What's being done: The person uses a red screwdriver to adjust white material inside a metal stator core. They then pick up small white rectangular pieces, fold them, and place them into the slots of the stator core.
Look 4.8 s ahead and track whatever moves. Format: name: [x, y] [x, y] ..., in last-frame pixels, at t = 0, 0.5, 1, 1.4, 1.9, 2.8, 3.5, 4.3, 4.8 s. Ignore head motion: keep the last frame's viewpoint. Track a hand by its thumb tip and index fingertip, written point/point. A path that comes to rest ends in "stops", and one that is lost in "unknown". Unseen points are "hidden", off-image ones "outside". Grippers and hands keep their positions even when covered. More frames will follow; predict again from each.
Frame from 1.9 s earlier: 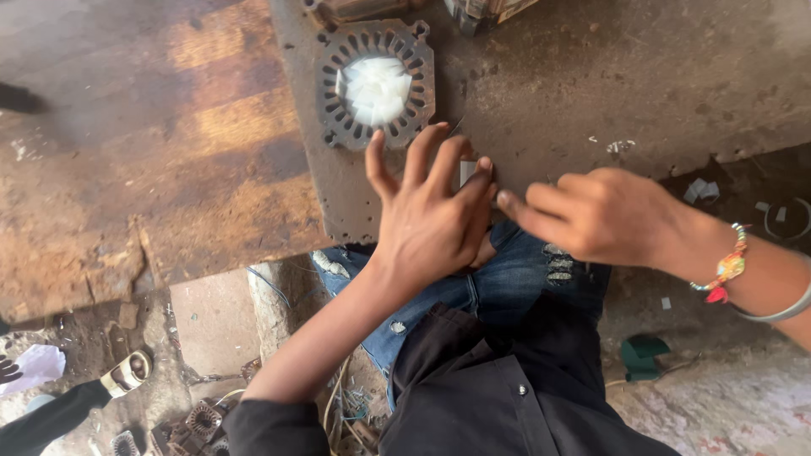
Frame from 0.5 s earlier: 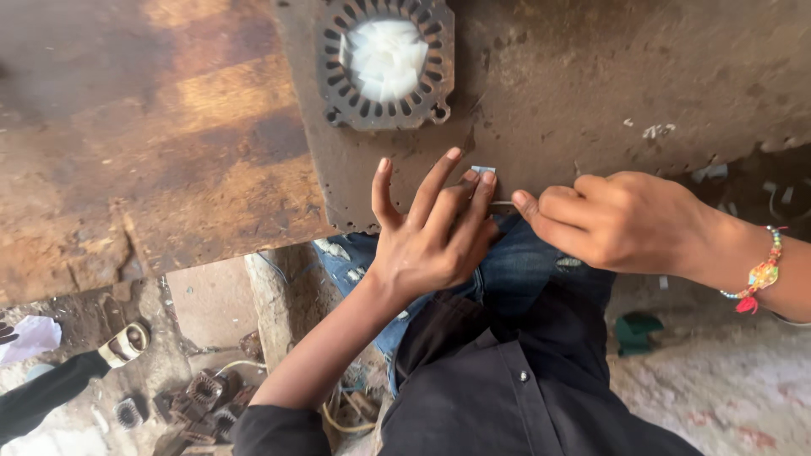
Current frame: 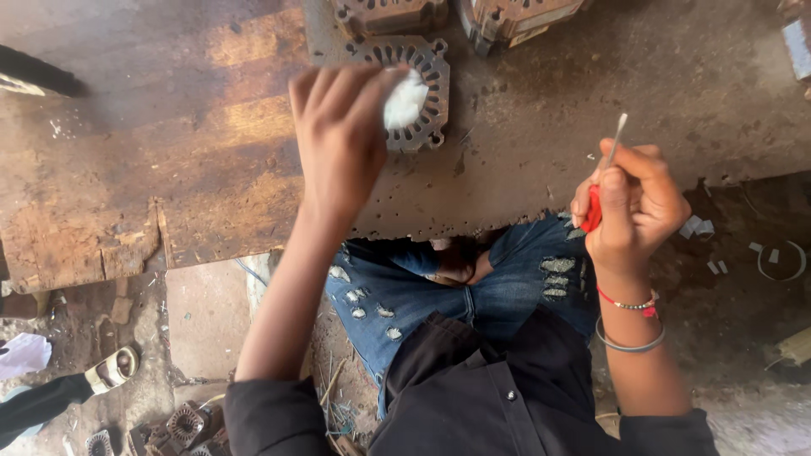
red-handled screwdriver: [602, 180] [603, 182] [607, 187] [608, 185] [606, 185] [609, 193] [736, 201] [740, 204] [503, 196]
dark stator core filled with white strips: [398, 96] [397, 94] [447, 124] [509, 120] [512, 120] [516, 124] [608, 122] [753, 19] [752, 17]
left hand: [362, 89]/[399, 67] [349, 65]/[344, 29] [462, 208]/[408, 72] [529, 188]/[477, 77] [526, 193]/[498, 65] [541, 193]/[517, 79] [560, 192]/[550, 135] [697, 115]/[704, 66] [508, 211]/[519, 176]
right hand: [608, 167]/[596, 158] [615, 170]/[601, 162] [617, 174]/[608, 162] [620, 174]/[611, 163] [617, 173]/[606, 163] [624, 179]/[609, 167] [794, 181]/[747, 175] [787, 195]/[744, 178] [522, 214]/[518, 210]

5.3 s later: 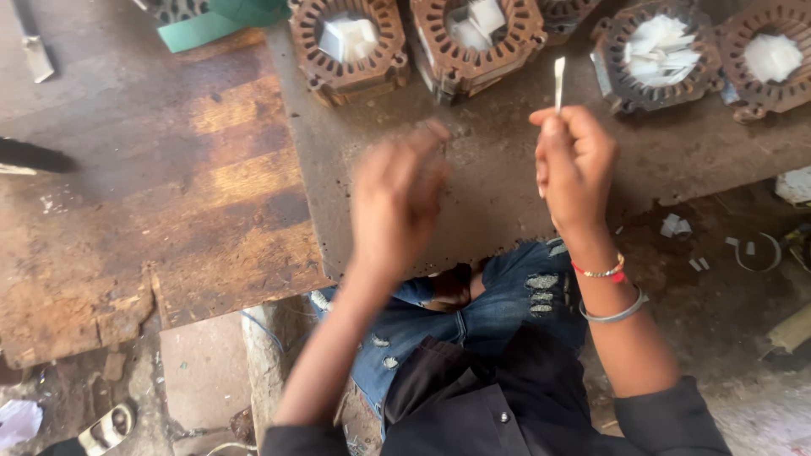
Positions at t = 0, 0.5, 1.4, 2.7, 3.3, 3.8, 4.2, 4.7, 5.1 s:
red-handled screwdriver: [558, 111] [556, 138] [560, 138] [452, 149] stops
bunch of flat white insulation pieces: [772, 58] [772, 58] [772, 58] hidden hidden hidden hidden hidden [754, 82]
left hand: [435, 177]/[431, 133] [408, 88]/[411, 50] [396, 73]/[307, 3] [430, 170]/[426, 156] [443, 175]/[439, 160] [449, 176]/[434, 152] stops
right hand: [551, 113]/[535, 120] [551, 122]/[535, 131] [554, 130]/[538, 138] [748, 77]/[754, 72] [754, 55]/[773, 49] [740, 64]/[763, 60] [744, 67]/[752, 70] [760, 43]/[770, 58] [810, 43]/outside

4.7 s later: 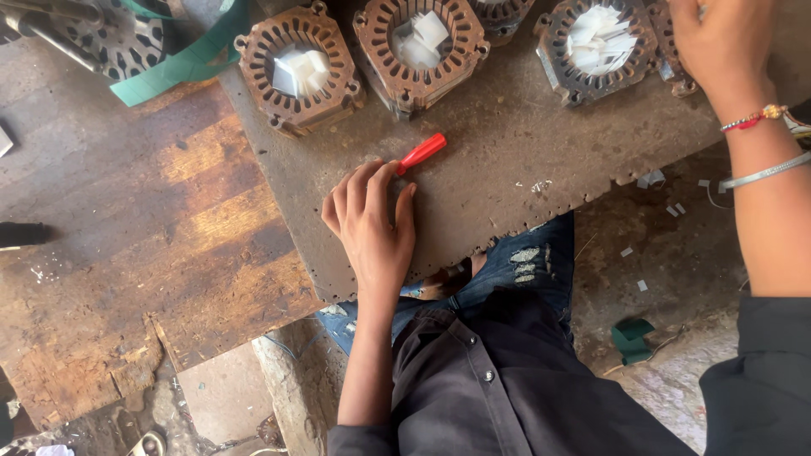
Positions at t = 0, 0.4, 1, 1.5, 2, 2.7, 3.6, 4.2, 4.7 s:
thin rusty stator core: [684, 38] [684, 38] [684, 38] [684, 38] [684, 38] [684, 38] [684, 38] [684, 38] [730, 56]
bunch of flat white insulation pieces: hidden [697, 40] hidden hidden hidden [691, 55] [500, 112] [526, 103] [513, 84]
left hand: [411, 187]/[392, 163] [412, 184]/[395, 163] [413, 185]/[394, 163] [414, 186]/[392, 162] [412, 188]/[392, 163] [414, 188]/[394, 163] [415, 189]/[391, 163] [570, 190]/[556, 114] [538, 124]/[530, 80]
right hand: [696, 2]/[708, 15] outside/[747, 4] [699, 17]/[693, 18] [693, 21]/[695, 21] [696, 13]/[693, 17] [712, 12]/[719, 29] [461, 127]/[490, 87] [712, 65]/[724, 53] [663, 98]/[686, 95]

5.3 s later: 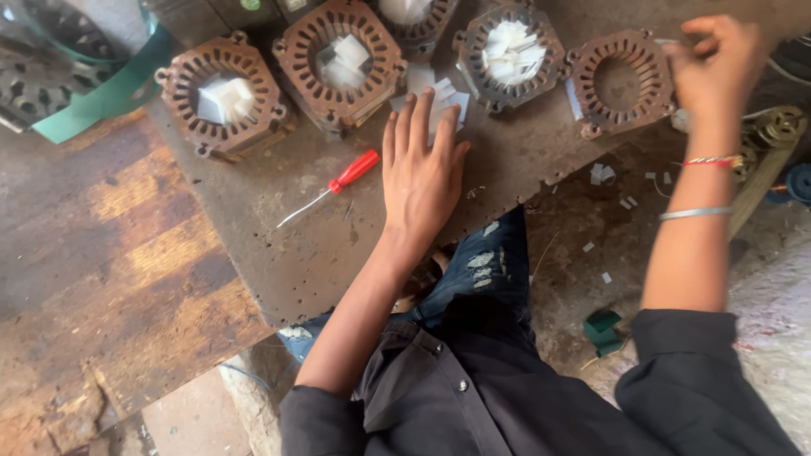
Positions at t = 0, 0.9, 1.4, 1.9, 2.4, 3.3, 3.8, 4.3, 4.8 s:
red-handled screwdriver: [337, 185] [337, 185] [358, 201] [385, 347] [354, 320] [551, 40] [550, 29] stops
thin rusty stator core: [620, 84] [592, 83] [615, 114] [421, 211] [309, 242] [300, 212] [289, 198] stops
bunch of flat white insulation pieces: [431, 99] [407, 105] stops
left hand: [463, 144]/[452, 104] [409, 191]/[397, 158] [364, 210]/[355, 186] [391, 338]/[384, 333] [367, 306]/[343, 310] [328, 256]/[321, 229] [432, 186]/[423, 147] [430, 170]/[423, 143] [428, 185]/[427, 156]
right hand: [682, 52]/[694, 38] [547, 81]/[561, 70] [569, 155]/[607, 154] [407, 274]/[431, 240] [404, 291]/[377, 265] [579, 90]/[584, 79] [435, 85]/[443, 69] [435, 88]/[451, 77] [450, 70]/[460, 74]

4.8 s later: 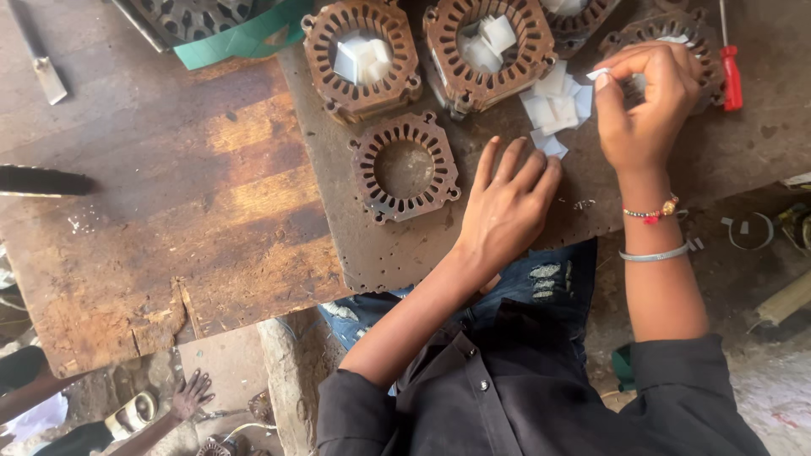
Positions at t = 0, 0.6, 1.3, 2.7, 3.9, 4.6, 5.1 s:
folded white insulation piece: [598, 76] [615, 91] [557, 195] [521, 196] [509, 209] [501, 206] [545, 175]
small white rectangular piece: [553, 148] [566, 179] [522, 244] [512, 203] [503, 210] [497, 209] [420, 167]
left hand: [542, 191]/[552, 161] [552, 220]/[553, 193] [494, 255]/[513, 242] [503, 211]/[503, 191] [491, 214]/[490, 199] [490, 216]/[490, 202] [404, 180]/[416, 170]
right hand: [607, 78]/[617, 86] [626, 100]/[631, 83] [567, 192]/[572, 190] [523, 199]/[525, 185] [520, 209]/[513, 204] [504, 204]/[503, 203] [549, 177]/[548, 169]

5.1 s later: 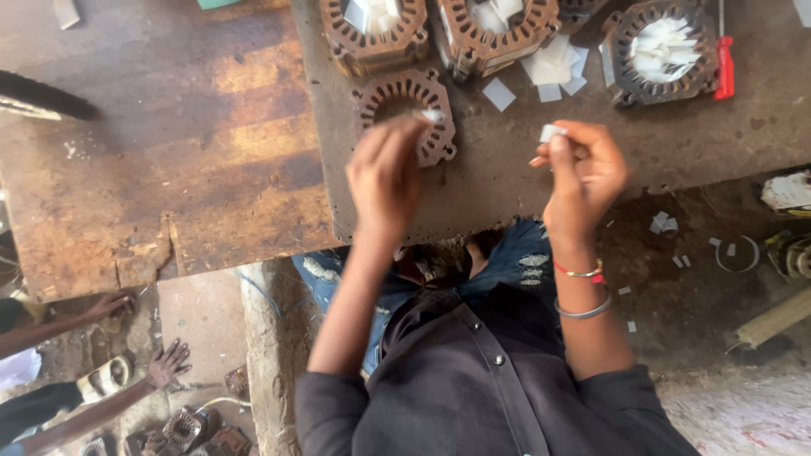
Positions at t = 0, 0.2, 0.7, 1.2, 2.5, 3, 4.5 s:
folded white insulation piece: [553, 133] [559, 130] [565, 142] [497, 170] [504, 177] [502, 178] [593, 137]
small white rectangular piece: [431, 115] [426, 113] [412, 106] stops
small white rectangular piece: [498, 94] [498, 94] [496, 213] [487, 175] [499, 181] [496, 181] hidden
left hand: [413, 127]/[426, 117] [423, 121]/[433, 104] [490, 242]/[489, 221] [478, 168]/[484, 156] [491, 188]/[496, 167] [480, 187]/[480, 176] [437, 127]/[447, 95]
right hand: [556, 135]/[556, 127] [566, 131]/[570, 123] [570, 146]/[574, 138] [496, 176]/[500, 155] [516, 173]/[517, 170] [520, 178]/[502, 173] [597, 147]/[600, 139]

